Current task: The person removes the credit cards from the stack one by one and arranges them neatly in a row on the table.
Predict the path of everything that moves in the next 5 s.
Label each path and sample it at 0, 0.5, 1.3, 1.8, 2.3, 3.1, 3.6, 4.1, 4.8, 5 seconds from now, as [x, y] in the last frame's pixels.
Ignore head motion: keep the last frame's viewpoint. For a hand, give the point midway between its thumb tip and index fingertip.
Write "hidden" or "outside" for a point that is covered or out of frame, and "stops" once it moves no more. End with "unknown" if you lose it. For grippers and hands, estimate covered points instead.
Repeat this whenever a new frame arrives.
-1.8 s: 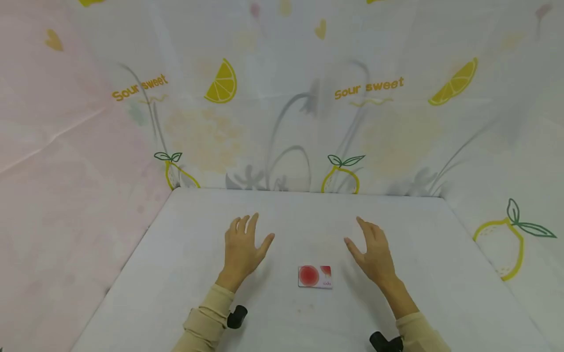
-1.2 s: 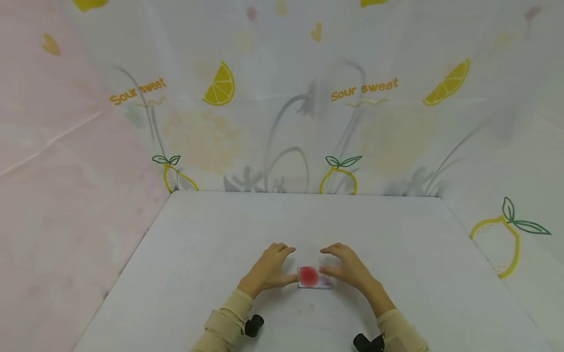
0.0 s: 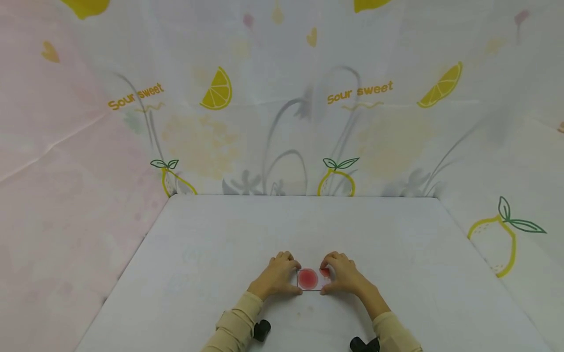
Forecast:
white card with red circle: [314, 279] [315, 276] [304, 264] [288, 251] [276, 244] [258, 236] [251, 235] [248, 239] stops
left hand: [297, 282] [298, 280] [286, 267] [269, 254] [258, 247] [240, 239] [233, 237] [231, 241] [233, 245] [232, 246]
right hand: [317, 282] [317, 281] [306, 269] [290, 255] [277, 247] [258, 239] [251, 239] [249, 242] stops

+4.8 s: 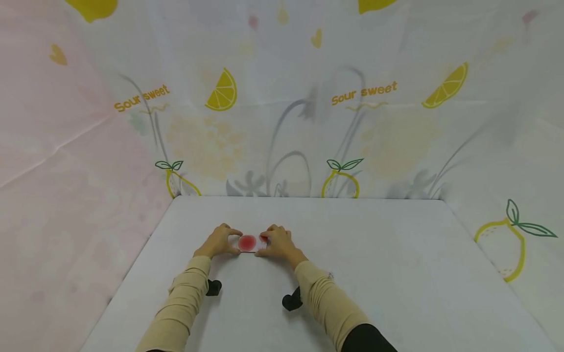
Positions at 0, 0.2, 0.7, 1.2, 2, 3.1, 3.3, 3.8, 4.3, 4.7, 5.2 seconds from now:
left hand: [236, 246] [236, 247] [236, 248] [235, 248] [235, 248] [235, 249] [235, 249] [235, 248] [239, 240] [241, 237] [247, 236]
right hand: [253, 246] [252, 246] [253, 246] [253, 246] [253, 246] [253, 247] [253, 247] [254, 246] [253, 241] [256, 237] [267, 235]

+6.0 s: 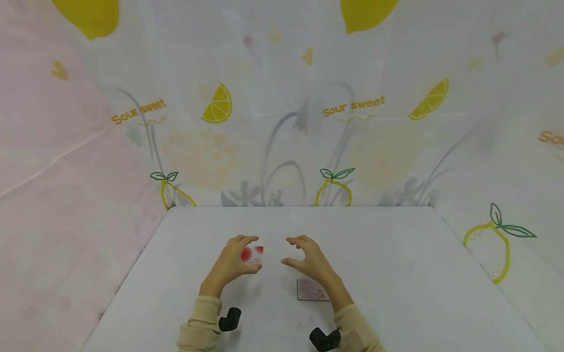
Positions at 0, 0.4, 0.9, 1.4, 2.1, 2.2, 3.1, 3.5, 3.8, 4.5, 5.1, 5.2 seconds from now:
pale pink floral card: [313, 289] [313, 289] [313, 289] [313, 289] [313, 289] [313, 289] [321, 285] stops
left hand: [255, 254] [263, 260] [271, 268] [283, 278] [296, 287] stops
right hand: [279, 251] [288, 260] [299, 270] [314, 278] [323, 286] [321, 288] stops

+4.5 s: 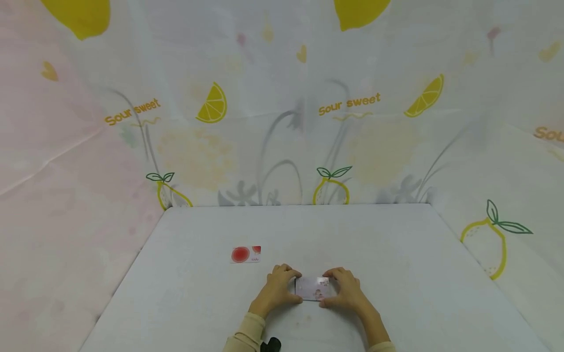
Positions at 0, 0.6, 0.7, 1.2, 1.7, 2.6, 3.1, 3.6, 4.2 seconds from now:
pale pink floral card: [312, 287] [312, 287] [312, 286] [312, 286] [313, 284] [308, 273] [305, 269] [301, 265] [298, 262]
left hand: [297, 290] [296, 290] [295, 290] [295, 288] [296, 285] [290, 275] [287, 271] [283, 267] [280, 263]
right hand: [317, 291] [317, 290] [317, 290] [317, 288] [317, 286] [313, 277] [309, 272] [306, 268] [302, 264]

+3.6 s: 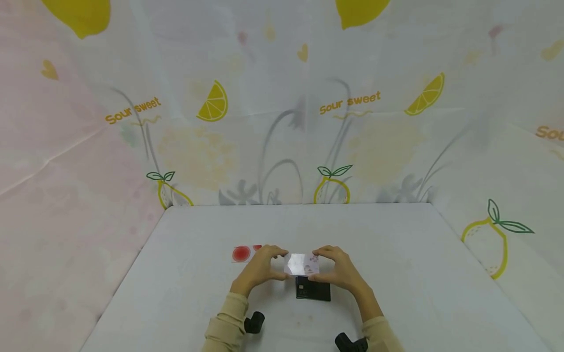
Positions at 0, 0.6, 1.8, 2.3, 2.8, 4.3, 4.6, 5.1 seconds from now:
pale pink floral card: [301, 264] [298, 261] [292, 252] [290, 250] [286, 249] [280, 250] [277, 251] [275, 252]
left hand: [284, 266] [280, 262] [276, 253] [274, 251] [271, 250] [263, 253] [260, 254] [258, 254]
right hand: [306, 267] [303, 263] [295, 253] [293, 252] [290, 251] [284, 252] [281, 253] [278, 253]

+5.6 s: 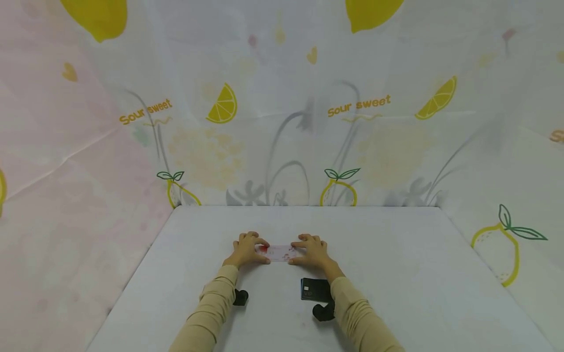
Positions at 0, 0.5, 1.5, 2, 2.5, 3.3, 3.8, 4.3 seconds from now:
right hand: [285, 253] [285, 253] [285, 252] [286, 252] [294, 248] [297, 249] [302, 251] [306, 252]

